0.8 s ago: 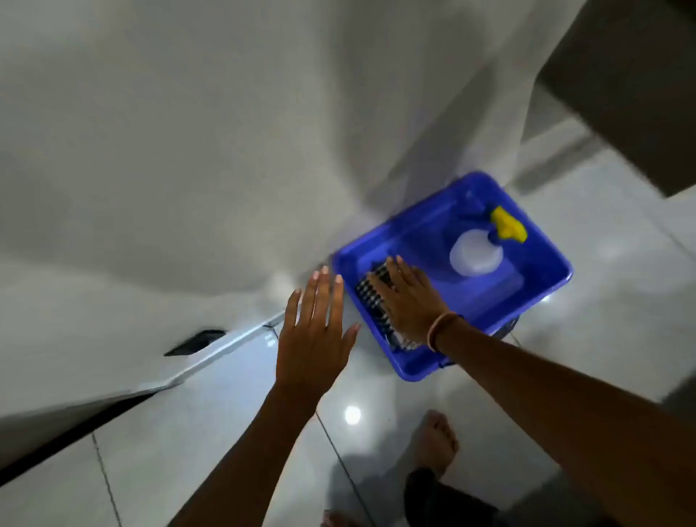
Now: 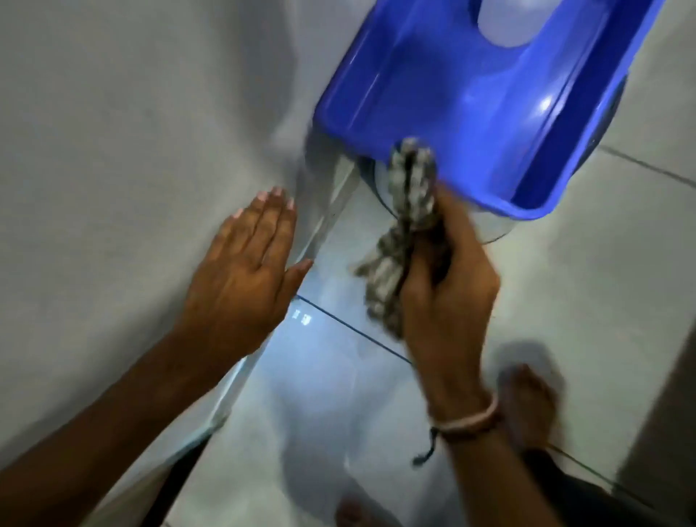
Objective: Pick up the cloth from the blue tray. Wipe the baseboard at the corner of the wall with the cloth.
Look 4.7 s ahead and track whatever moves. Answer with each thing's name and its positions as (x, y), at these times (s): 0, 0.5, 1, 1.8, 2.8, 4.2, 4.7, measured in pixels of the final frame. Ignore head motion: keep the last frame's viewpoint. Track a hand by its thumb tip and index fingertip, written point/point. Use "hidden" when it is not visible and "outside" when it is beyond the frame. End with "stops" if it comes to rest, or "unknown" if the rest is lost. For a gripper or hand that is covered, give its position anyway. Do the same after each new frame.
black and white checkered cloth: (403, 234) (276, 309) (316, 243) (313, 256) (221, 426) (221, 431) (234, 395)
left hand: (302, 249)/(276, 205) (292, 240)/(313, 202) (298, 230)/(319, 189) (303, 234)/(322, 186) (220, 363)/(187, 327) (227, 356)/(183, 323) (204, 342)/(179, 307)
right hand: (432, 249)/(436, 194) (278, 309)/(286, 287) (315, 241)/(333, 227) (311, 241)/(330, 226) (199, 438)/(229, 392) (199, 441)/(217, 400) (229, 391)/(237, 358)

